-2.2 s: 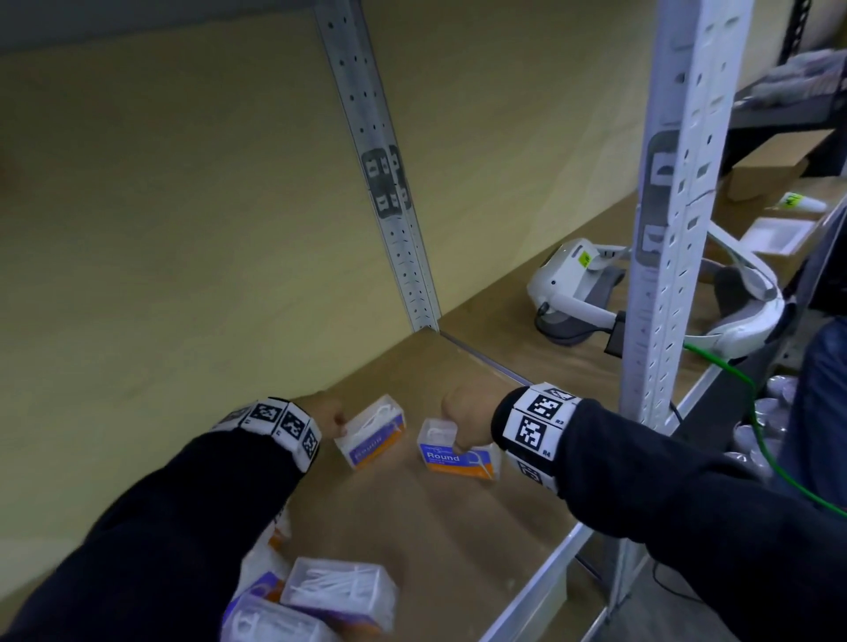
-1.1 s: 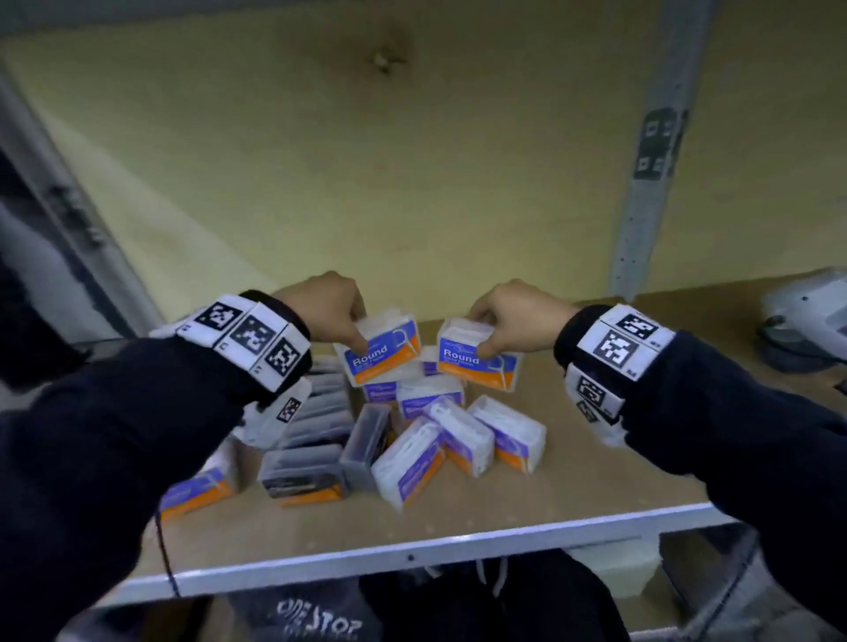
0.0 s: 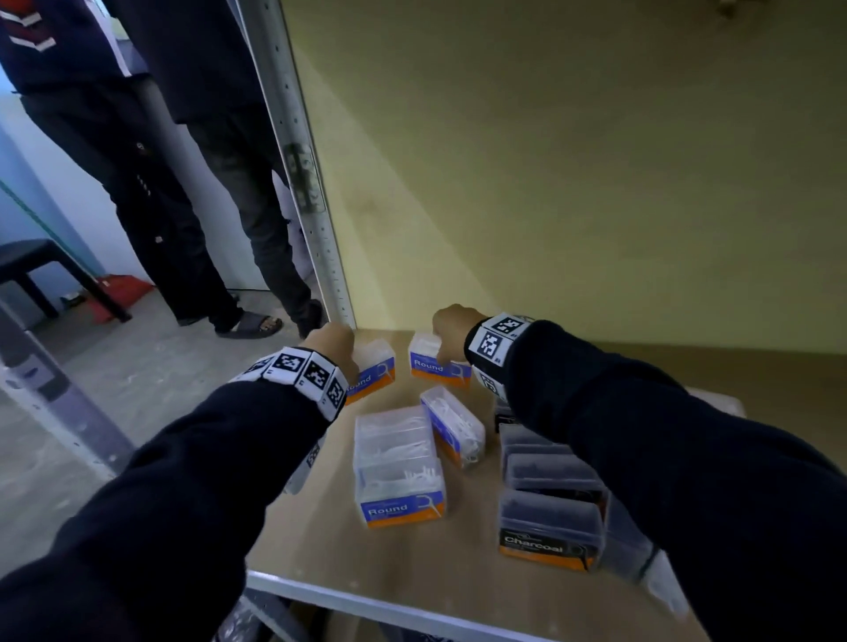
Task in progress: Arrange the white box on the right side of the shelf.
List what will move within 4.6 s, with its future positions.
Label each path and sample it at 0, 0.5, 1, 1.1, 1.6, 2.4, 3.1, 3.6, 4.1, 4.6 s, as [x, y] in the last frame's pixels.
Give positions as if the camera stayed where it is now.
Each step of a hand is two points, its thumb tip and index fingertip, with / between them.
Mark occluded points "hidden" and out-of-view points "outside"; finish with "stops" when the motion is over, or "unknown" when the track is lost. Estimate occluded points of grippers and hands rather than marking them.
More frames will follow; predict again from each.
blue-label Round floss box: [371, 369] [374, 375] [385, 380] [388, 379] [388, 379] [388, 379] [395, 374] [389, 385] [393, 390] [386, 394]
blue-label Round floss box: [439, 359] [449, 378] [448, 382] [449, 381] [435, 373] [435, 373] [436, 375] [428, 389] [429, 391] [430, 406]
blue-label Round floss box: [393, 426] [393, 426] [393, 426] [393, 426] [394, 424] [384, 406] [387, 404] [377, 416] [379, 419] [376, 422]
blue-label Round floss box: [454, 425] [454, 425] [454, 425] [454, 425] [455, 425] [451, 404] [451, 406] [446, 425] [447, 426] [438, 438]
left hand: [352, 377]/[340, 354] [356, 380]/[367, 351] [366, 384]/[384, 349] [369, 381]/[385, 343] [374, 430]/[382, 414] [372, 408]/[387, 377] [381, 409]/[395, 349] [370, 419]/[388, 364] [369, 431]/[390, 375] [367, 430]/[393, 364]
right hand: [441, 358]/[447, 348] [448, 365]/[447, 349] [443, 372]/[441, 350] [445, 377]/[442, 351] [448, 422]/[465, 403] [465, 409]/[458, 381] [441, 422]/[449, 388] [444, 437]/[455, 406] [442, 447]/[458, 422] [431, 419]/[422, 390]

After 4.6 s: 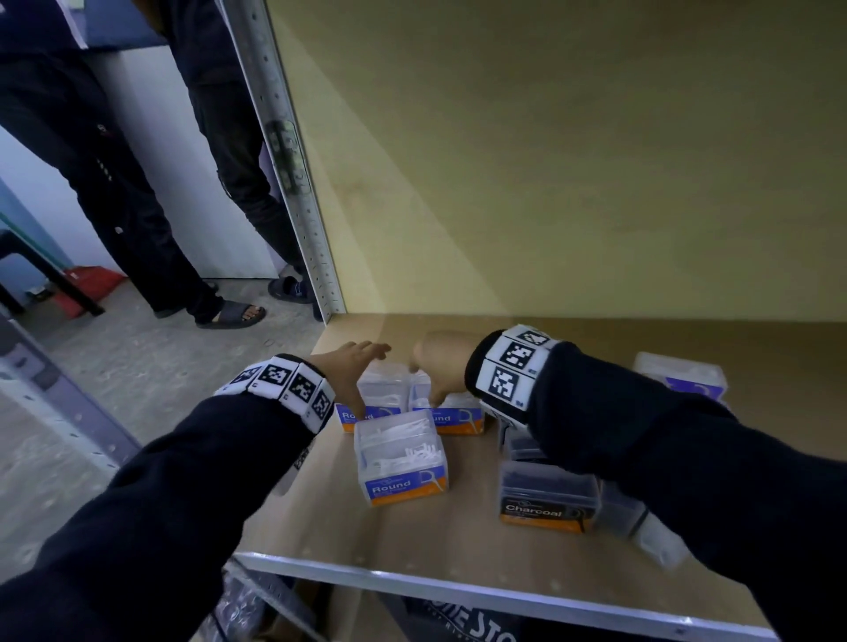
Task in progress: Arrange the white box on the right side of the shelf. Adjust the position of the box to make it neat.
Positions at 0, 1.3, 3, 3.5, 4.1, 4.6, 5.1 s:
blue-label Round floss box: [451, 413] [451, 413] hidden hidden [438, 396] stops
blue-label Round floss box: [396, 432] [361, 442] hidden hidden [367, 431] stops
blue-label Round floss box: [404, 471] [433, 451] hidden hidden [458, 439] stops
purple-label Smooth floss box: hidden [743, 460] [743, 460] [743, 460] [754, 483] [766, 508] [761, 490]
left hand: [365, 412]/[388, 346] [343, 442]/[356, 402] unknown
right hand: [428, 398]/[418, 370] [462, 442]/[467, 436] unknown

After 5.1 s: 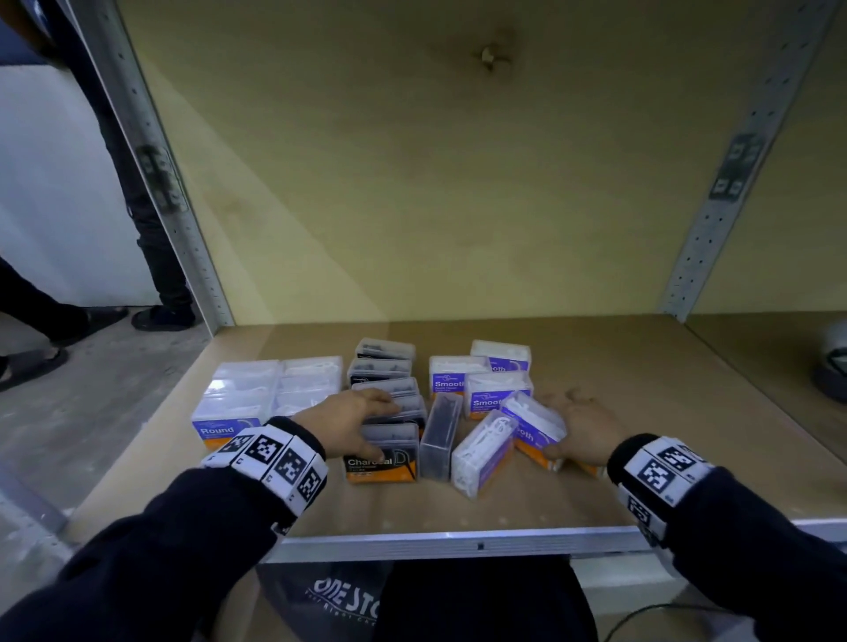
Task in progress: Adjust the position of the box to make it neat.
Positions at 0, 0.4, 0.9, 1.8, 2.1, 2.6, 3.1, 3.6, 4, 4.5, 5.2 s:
black Charcoal floss box: [385, 349] [385, 349] [385, 349] [385, 349] [385, 349] [385, 349] [385, 349] [383, 348] [456, 360] [467, 364] [469, 366]
black Charcoal floss box: [380, 368] [380, 368] [380, 368] [380, 368] [380, 368] [380, 368] [380, 368] [380, 368] [382, 372] [401, 372] [410, 372]
purple-label Smooth floss box: [483, 453] [483, 453] [480, 460] [572, 427] stops
purple-label Smooth floss box: [535, 428] [604, 410] [608, 417] [608, 417] [608, 417] [608, 417] [608, 417] hidden hidden hidden hidden
purple-label Smooth floss box: [592, 463] [653, 442] [664, 422] hidden hidden hidden hidden hidden hidden hidden hidden
purple-label Smooth floss box: [499, 393] [499, 393] [499, 393] [498, 396] [498, 398] [550, 379] [543, 380] hidden hidden hidden hidden
purple-label Smooth floss box: [458, 376] [458, 376] [458, 376] [458, 376] [454, 377] [515, 352] [531, 338] stops
left hand: [386, 451]/[403, 399] [386, 454]/[403, 402] [390, 458]/[404, 405] [391, 456]/[405, 401] [392, 457]/[404, 401] [391, 457]/[405, 400] [392, 455]/[406, 399] [367, 393]/[379, 375] [362, 377]/[374, 351] [391, 367]/[394, 349] [398, 368]/[408, 346]
right hand: [533, 454]/[530, 401] [605, 433]/[616, 382] [492, 455]/[467, 427] [487, 405]/[479, 350] [476, 417]/[464, 367] [525, 390]/[534, 352] [486, 356]/[490, 330] [408, 354]/[413, 347] [473, 357]/[475, 347] [479, 362]/[471, 350] [473, 364]/[459, 348]

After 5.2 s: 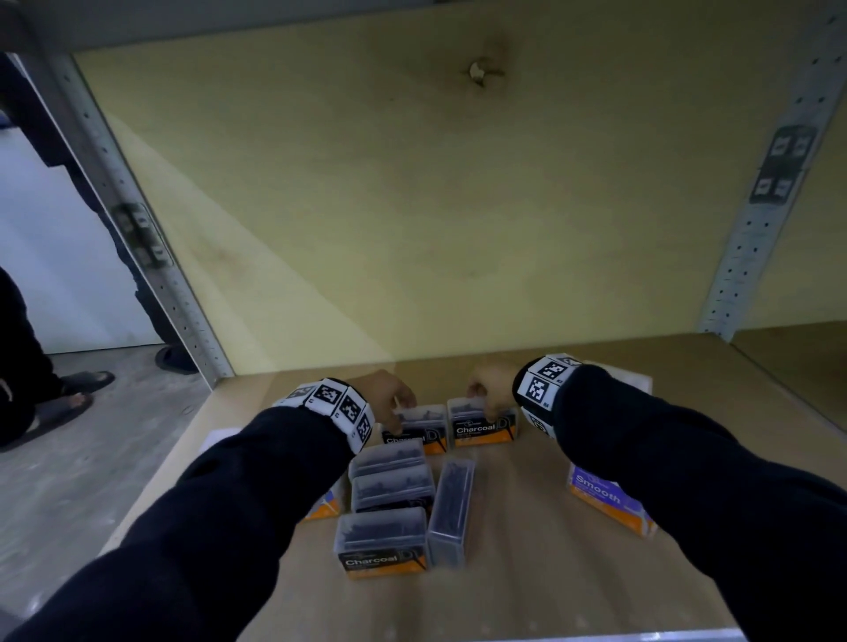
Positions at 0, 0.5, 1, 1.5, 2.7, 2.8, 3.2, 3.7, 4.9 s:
black Charcoal floss box: [388, 458] [388, 458] [388, 456] [391, 456] [412, 450] [412, 450] [412, 451] [412, 451] [409, 463]
black Charcoal floss box: [393, 487] [393, 487] [393, 487] [393, 487] [393, 487] [393, 487] [393, 487] [393, 487] [482, 508]
black Charcoal floss box: [451, 511] [451, 511] [452, 511] [500, 469] [484, 444] [483, 443] [482, 449] [483, 448] [474, 442]
left hand: [401, 427]/[413, 396] [402, 425]/[412, 395] [369, 457]/[380, 436] [378, 460]/[387, 434] [404, 449]/[415, 402] [406, 454]/[420, 394] [413, 452]/[418, 397] [407, 455]/[417, 398] [387, 554]/[397, 506]
right hand: [487, 415]/[471, 394] [483, 418]/[464, 389] [473, 478]/[427, 461] [524, 462]/[513, 435] [494, 441]/[471, 398] [492, 448]/[472, 399] [486, 457]/[478, 416] [487, 455]/[477, 413] [507, 497]/[493, 472]

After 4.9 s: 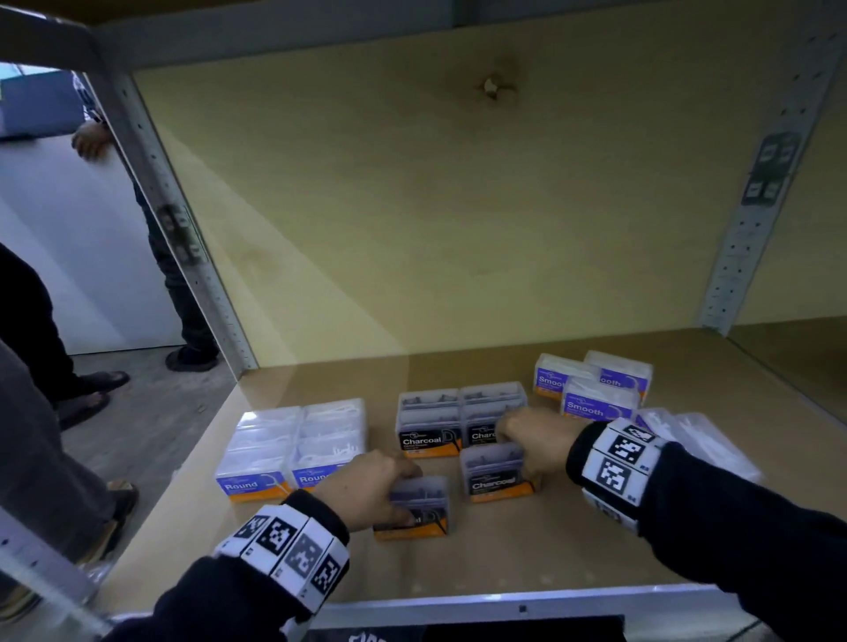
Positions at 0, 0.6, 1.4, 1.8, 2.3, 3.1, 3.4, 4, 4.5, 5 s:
black Charcoal floss box: [494, 394] [494, 394] [479, 396] [476, 398] [475, 406] [492, 404] stops
black Charcoal floss box: [429, 401] [429, 401] [446, 398] [447, 399] [446, 409] [426, 410] stops
black Charcoal floss box: [429, 433] [429, 433] [448, 413] [449, 415] [447, 427] [436, 432] stops
black Charcoal floss box: [499, 471] [507, 449] [505, 447] [506, 450] [508, 462] stops
black Charcoal floss box: [413, 508] [440, 456] [439, 453] [440, 455] [438, 467] stops
left hand: [412, 518]/[419, 478] [442, 461]/[447, 416] [438, 468]/[439, 374] [437, 470]/[438, 385] [435, 481]/[438, 393] [443, 467]/[451, 420] [447, 465]/[453, 420] [447, 466]/[457, 412] [485, 505]/[505, 464] [618, 558]/[613, 514]
right hand: [520, 468]/[506, 448] [530, 442]/[514, 418] [505, 453]/[479, 372] [500, 459]/[476, 383] [500, 471]/[475, 390] [506, 463]/[497, 424] [506, 460]/[496, 426] [505, 458]/[488, 415] [560, 491]/[540, 453] [708, 569]/[704, 536]

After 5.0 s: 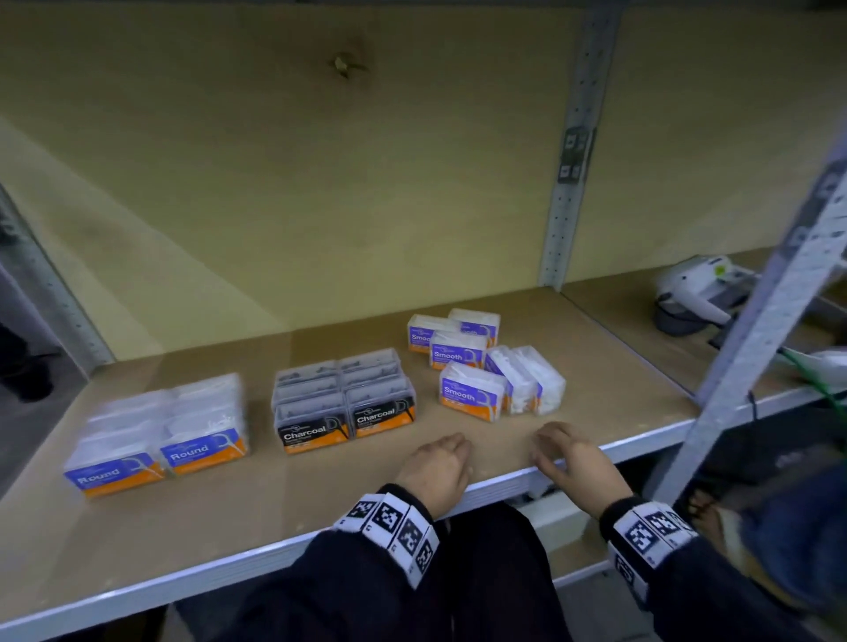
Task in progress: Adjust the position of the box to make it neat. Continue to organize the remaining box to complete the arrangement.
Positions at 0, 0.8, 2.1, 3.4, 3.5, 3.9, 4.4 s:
purple-label Smooth floss box: [471, 392] [471, 392] [471, 392] [475, 393] [476, 393] [476, 394] [491, 407]
purple-label Smooth floss box: [511, 379] [511, 379] [511, 379] [511, 379] [511, 379] [511, 379] [554, 388]
purple-label Smooth floss box: [539, 379] [539, 379] [539, 379] [592, 372] [595, 372] [617, 360] [624, 358]
left hand: [470, 463]/[468, 433] [480, 468]/[475, 426] [477, 465]/[475, 431] [464, 385]/[481, 365] [465, 386]/[482, 366] [467, 382]/[483, 364] [483, 402]/[495, 371]
right hand: [533, 457]/[533, 436] [536, 451]/[541, 425] [537, 451]/[541, 431] [577, 373]/[598, 342] [582, 375]/[599, 347] [608, 353]/[626, 337] [546, 396]/[572, 382]

